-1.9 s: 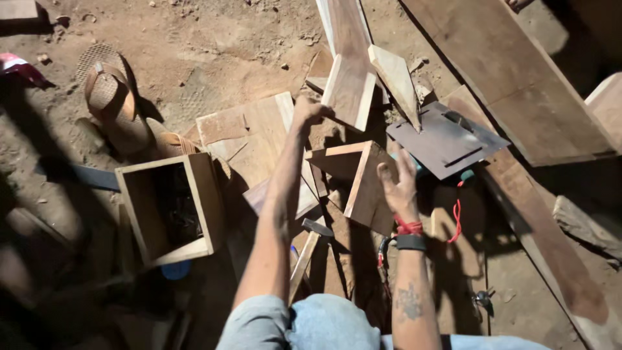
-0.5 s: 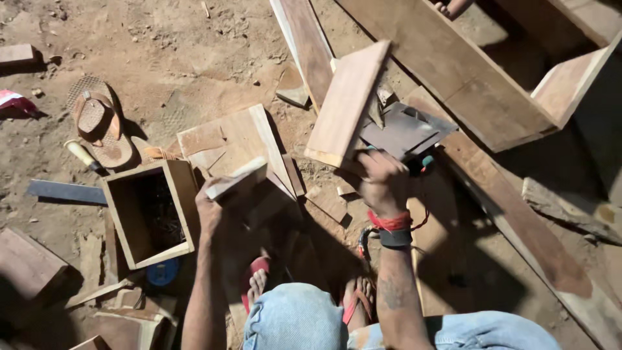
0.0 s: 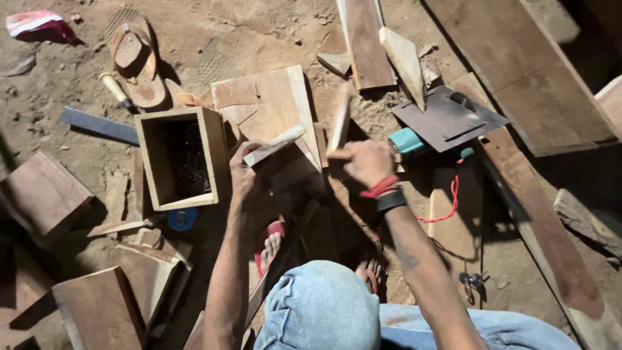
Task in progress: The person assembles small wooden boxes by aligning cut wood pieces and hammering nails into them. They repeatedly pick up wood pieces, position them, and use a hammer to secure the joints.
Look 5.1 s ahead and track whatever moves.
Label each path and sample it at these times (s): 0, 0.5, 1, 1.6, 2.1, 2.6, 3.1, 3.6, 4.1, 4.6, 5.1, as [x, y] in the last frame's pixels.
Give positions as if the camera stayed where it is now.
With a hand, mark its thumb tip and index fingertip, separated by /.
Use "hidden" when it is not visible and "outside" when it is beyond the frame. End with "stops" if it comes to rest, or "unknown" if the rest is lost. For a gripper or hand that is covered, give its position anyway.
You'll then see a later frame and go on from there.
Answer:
small rectangular wooden board: [277, 153] [324, 131] [355, 146] [361, 149] [356, 155] [350, 152] stops
L-shaped joined wooden panels: [339, 124] [387, 94] [376, 109] [380, 109] [372, 113] stops
left hand: [269, 157]/[264, 148] [307, 139]/[317, 121] [342, 141]/[353, 131] [343, 146]/[358, 133] [340, 149]/[350, 138] [339, 145]/[344, 137] [341, 143]/[341, 136] [325, 127]/[330, 113] [338, 124]/[331, 122] [336, 122]/[331, 114] [328, 132]/[336, 110]
right hand: [346, 164]/[349, 155] [429, 81]/[411, 81] [407, 85]/[396, 84] [409, 89]/[399, 99] [385, 110]/[388, 99] [370, 122]/[384, 104] [369, 122]/[381, 104] [372, 121]/[383, 102] [403, 137]/[411, 125] [381, 159]/[388, 142] [381, 159]/[388, 144]

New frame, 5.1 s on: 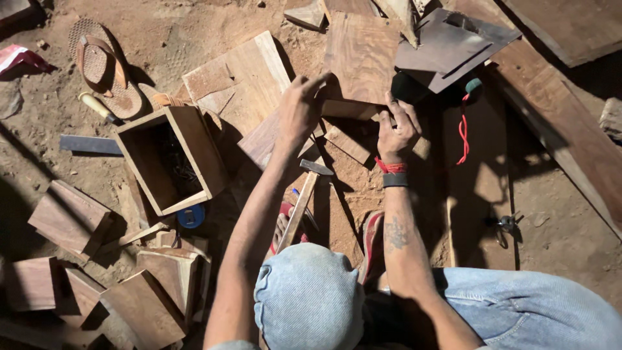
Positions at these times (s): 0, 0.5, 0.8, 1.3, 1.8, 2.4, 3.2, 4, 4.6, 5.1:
L-shaped joined wooden panels: [361, 58] [363, 58] [363, 58] [361, 59] [362, 58] [363, 58] [366, 56] [372, 45] stops
left hand: [321, 96]/[324, 70] [320, 100]/[332, 76] [323, 99]/[332, 79] [324, 96]/[332, 80] [316, 103]/[333, 80] [309, 104]/[333, 83] [333, 96]/[335, 81] [342, 76]/[331, 65] [174, 159]/[166, 151] [189, 165]/[185, 163]
right hand: [386, 112]/[389, 93] [387, 112]/[391, 92] [387, 109]/[393, 93] [385, 115]/[392, 97] [386, 111]/[390, 97] [385, 112]/[389, 98] [393, 104]/[398, 96] [387, 75]/[393, 71] stops

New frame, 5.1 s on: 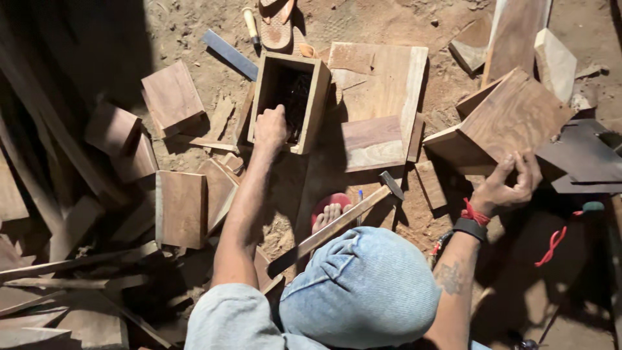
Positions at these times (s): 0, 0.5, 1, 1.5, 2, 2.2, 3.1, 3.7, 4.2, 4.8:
small rectangular wooden board: [457, 153] [456, 152] [473, 160] [477, 164] [481, 169] [478, 168] [458, 158] stops
L-shaped joined wooden panels: [515, 119] [511, 118] [518, 113] [513, 112] [510, 119] [511, 120] [506, 123] [506, 123] [506, 123] [480, 120]
wooden-handled hammer: [340, 223] [340, 223] [340, 223] [340, 223] [340, 223] [340, 223] [362, 205] [478, 182] [442, 168] [438, 170]
small metal nail: hidden hidden hidden hidden [521, 161] [508, 159] [498, 164] [494, 161] [490, 160] hidden
left hand: [282, 120]/[280, 116] [276, 116]/[277, 112] [488, 137]/[498, 117] [486, 158]/[504, 139] [470, 160]/[481, 153] [467, 158]/[482, 151] [346, 220]/[356, 197] [412, 205]/[428, 178] [398, 187]/[400, 169] [397, 189]/[400, 172]
right hand: [512, 156]/[515, 155] [510, 154]/[513, 153] [515, 155]/[512, 151] [508, 157]/[510, 153] [539, 164]/[537, 161] [511, 161]/[514, 158] [503, 164]/[509, 163] [499, 166]/[506, 167] [486, 172]/[506, 163] [499, 121]/[499, 143]

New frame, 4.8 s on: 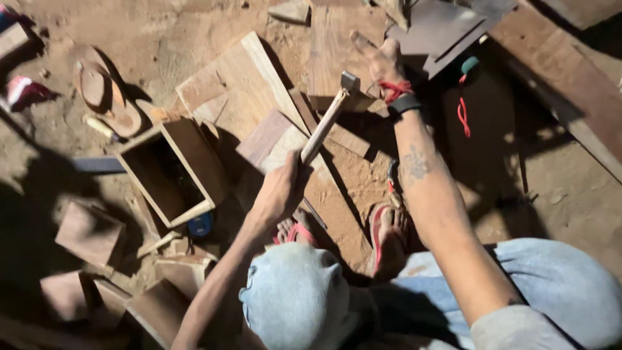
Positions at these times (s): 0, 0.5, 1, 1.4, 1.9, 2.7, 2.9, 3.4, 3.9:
wooden-handled hammer: [320, 134] [318, 98] [316, 84] [319, 131] [320, 198] [318, 206] stops
left hand: [309, 171]/[302, 154] [290, 163]/[282, 143] [283, 156]/[275, 141] [289, 169]/[283, 154] [303, 218]/[302, 202] [317, 101]/[319, 77] stops
right hand: [355, 43]/[377, 54] [352, 41]/[376, 56] [350, 42]/[374, 63] [350, 42]/[374, 66] [385, 55]/[390, 46] [382, 101]/[382, 83] [383, 106]/[381, 84] [383, 104]/[385, 90] [382, 106]/[384, 96]

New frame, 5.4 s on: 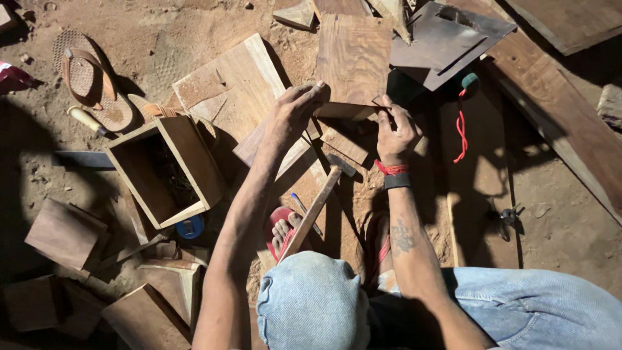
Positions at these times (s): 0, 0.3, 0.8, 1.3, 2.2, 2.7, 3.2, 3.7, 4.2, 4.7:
L-shaped joined wooden panels: [354, 60] [353, 60] [352, 60] [352, 61] [346, 65] [344, 59] [336, 66] stops
wooden-handled hammer: [313, 212] [313, 212] [313, 212] [313, 212] [318, 197] [324, 146] [166, 233] [60, 232] [43, 202] [185, 172]
left hand: [318, 104]/[323, 83] [318, 104]/[324, 82] [317, 104]/[322, 83] [318, 103]/[325, 81] [321, 211]/[314, 185] [311, 196]/[304, 157] [269, 197]/[276, 195] [196, 187]/[243, 192] [230, 182]/[249, 195] [252, 181]/[258, 171]
right hand: [383, 111]/[386, 98] [381, 113]/[392, 98] [378, 112]/[383, 110] [368, 50]/[390, 40] [353, 34]/[376, 15] [353, 38]/[371, 21] [344, 32]/[371, 12] [343, 26]/[369, 9] [357, 20]/[371, 9] [337, 27]/[366, 9]

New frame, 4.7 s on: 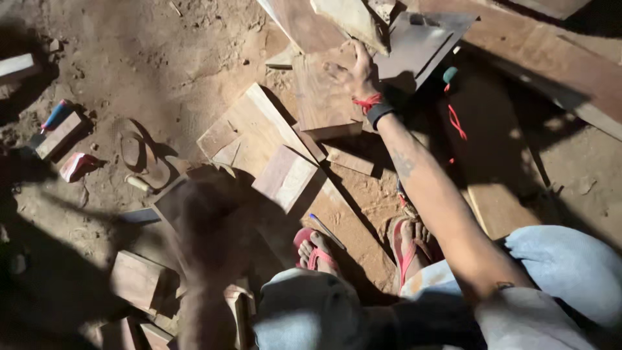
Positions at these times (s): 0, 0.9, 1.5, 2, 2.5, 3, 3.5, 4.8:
small rectangular wooden board: [333, 131] [333, 131] [333, 131] [333, 131] [333, 131] [340, 124] [351, 116] [344, 120]
L-shaped joined wooden panels: [327, 88] [328, 85] [323, 91] [327, 90] [342, 80] [361, 59] [364, 56] [345, 70]
wooden-handled hammer: [200, 213] [306, 171] [319, 162] [322, 187] [337, 232] [340, 237] stops
left hand: [258, 210]/[264, 201] [301, 209]/[295, 201] [311, 212]/[303, 200] [313, 234]/[302, 229] [342, 257]/[336, 251] [214, 232]/[201, 219] [203, 207]/[206, 207] [324, 130]/[304, 106]
right hand: [316, 60]/[339, 37] [315, 66]/[337, 44] [315, 61]/[338, 40] [317, 66]/[341, 39] [347, 70]/[372, 43] [364, 51]/[365, 34] [386, 29]/[395, 18] [344, 78]/[346, 70]

